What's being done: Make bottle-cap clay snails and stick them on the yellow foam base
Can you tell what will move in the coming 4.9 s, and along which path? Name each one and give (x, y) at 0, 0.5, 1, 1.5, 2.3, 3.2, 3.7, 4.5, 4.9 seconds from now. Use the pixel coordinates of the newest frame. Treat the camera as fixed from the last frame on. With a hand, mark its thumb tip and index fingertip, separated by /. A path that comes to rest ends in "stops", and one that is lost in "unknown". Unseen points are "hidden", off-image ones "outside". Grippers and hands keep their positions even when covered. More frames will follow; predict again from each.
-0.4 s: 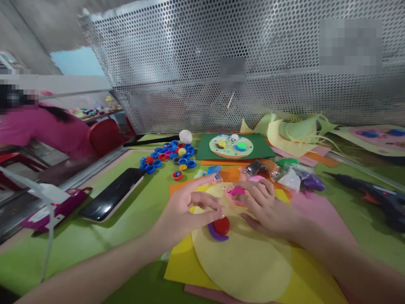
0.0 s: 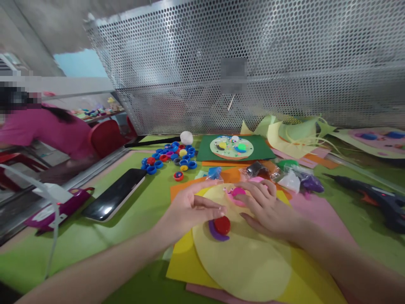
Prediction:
left hand: (226, 209)/(219, 184) (230, 213)/(227, 191) (231, 219)/(230, 191) (232, 217)/(229, 191) (231, 214)/(228, 192) (228, 219)/(218, 188) (227, 217)/(219, 187) (227, 223)/(218, 184) (229, 219)/(218, 184)
right hand: (244, 209)/(237, 199) (229, 227)/(229, 203) (228, 223)/(228, 220) (232, 222)/(228, 221) (240, 219)/(231, 223) (241, 221)/(231, 222) (240, 218)/(231, 221) (240, 220)/(231, 223) (234, 223)/(234, 217)

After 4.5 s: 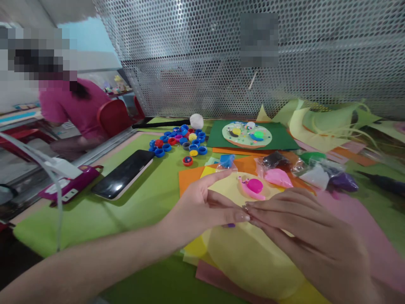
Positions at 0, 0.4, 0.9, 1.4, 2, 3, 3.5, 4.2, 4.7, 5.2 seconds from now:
left hand: (246, 218)/(234, 173) (250, 213)/(233, 172) (222, 193)/(222, 168) (206, 201)/(224, 169) (204, 205)/(225, 194) (202, 207)/(226, 179) (205, 210)/(227, 176) (205, 184)/(209, 167) (213, 187)/(217, 163) (206, 184)/(213, 170)
right hand: (264, 217)/(252, 219) (258, 220)/(257, 213) (255, 204)/(250, 201) (259, 209)/(252, 205) (261, 208)/(252, 205) (261, 205)/(251, 205) (262, 201)/(251, 202) (261, 191)/(256, 194) (263, 185)/(261, 168) (270, 185)/(257, 164)

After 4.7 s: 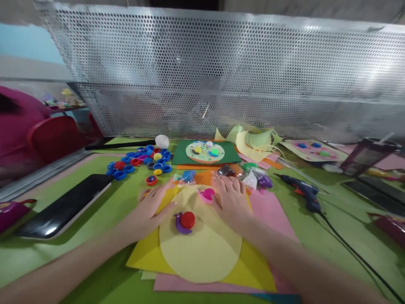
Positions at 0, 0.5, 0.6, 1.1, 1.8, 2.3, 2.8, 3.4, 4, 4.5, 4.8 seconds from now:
plastic bag of blue clay: (188, 177) (188, 177) (188, 177) (188, 177) (188, 177) (188, 177) (188, 177) (188, 177) (187, 177) (208, 188) (209, 190)
left hand: (174, 203)/(177, 180) (169, 201)/(176, 188) (165, 200)/(176, 188) (160, 197)/(174, 184) (186, 233)/(184, 185) (188, 225)/(189, 190) (192, 229)/(189, 191) (179, 208)/(184, 186) (183, 190)/(184, 182) (203, 199)/(202, 202) (206, 200)/(204, 209)
right hand: (215, 194)/(214, 181) (222, 193)/(212, 178) (224, 192)/(213, 177) (220, 191)/(211, 187) (212, 196)/(208, 189) (211, 195)/(207, 189) (214, 193)/(205, 185) (214, 193)/(205, 187) (210, 193)/(207, 188) (210, 192)/(214, 206) (209, 197)/(215, 209)

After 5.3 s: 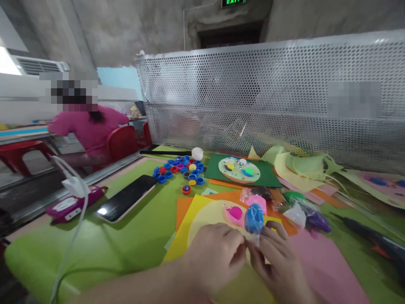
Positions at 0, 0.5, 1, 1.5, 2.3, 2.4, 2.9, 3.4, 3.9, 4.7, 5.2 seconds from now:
plastic bag of blue clay: (254, 220) (247, 211) (236, 194) (245, 226) (245, 235) (245, 234) (251, 240) (249, 235) (249, 234) (248, 229) (251, 235)
small piece of blue clay: hidden hidden hidden hidden hidden hidden hidden hidden hidden (224, 215) (232, 234)
left hand: (235, 241)/(236, 250) (229, 226)/(229, 239) (215, 201)/(214, 208) (221, 208)/(223, 203) (226, 233)/(241, 235) (227, 230)/(241, 229) (239, 240)/(246, 241) (235, 233)/(236, 237) (234, 242)/(244, 235) (224, 219)/(227, 218) (238, 245)/(243, 229)
right hand: (251, 238)/(254, 258) (247, 231)/(254, 255) (240, 226)/(250, 211) (249, 232)/(243, 215) (248, 243)/(241, 229) (246, 246)/(240, 225) (245, 237)/(240, 237) (250, 228)/(243, 228) (243, 235)/(246, 233) (243, 229)/(246, 227) (240, 238)/(241, 223)

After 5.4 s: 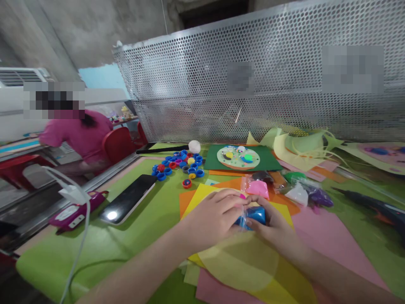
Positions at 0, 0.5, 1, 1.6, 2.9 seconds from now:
plastic bag of blue clay: (253, 217) (253, 212) (258, 204) (251, 213) (251, 262)
small piece of blue clay: (232, 216) (227, 206) (222, 196) hidden (221, 227)
left hand: (247, 230)/(244, 214) (241, 217)/(244, 212) (223, 186)/(231, 182) (240, 206)/(225, 228) (239, 236)/(224, 242)
right hand: (243, 220)/(245, 206) (245, 215)/(250, 203) (254, 200)/(252, 195) (252, 206)/(246, 206) (246, 227)/(261, 244)

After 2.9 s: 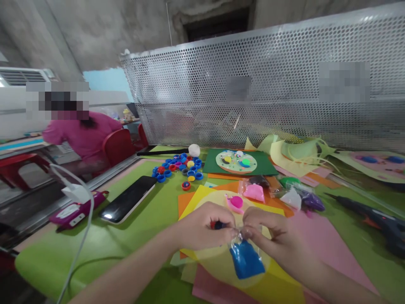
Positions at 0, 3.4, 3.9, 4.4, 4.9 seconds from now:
plastic bag of blue clay: (246, 257) (234, 191) stops
small piece of blue clay: (218, 225) (211, 191) (220, 208) (225, 224) (222, 212)
plastic bag of white clay: (291, 199) hidden (247, 211) (241, 217) (245, 215)
left hand: (236, 234)/(221, 239) (222, 189)/(223, 195) (234, 213)/(231, 220) (250, 244)/(236, 242) (250, 219)/(230, 225)

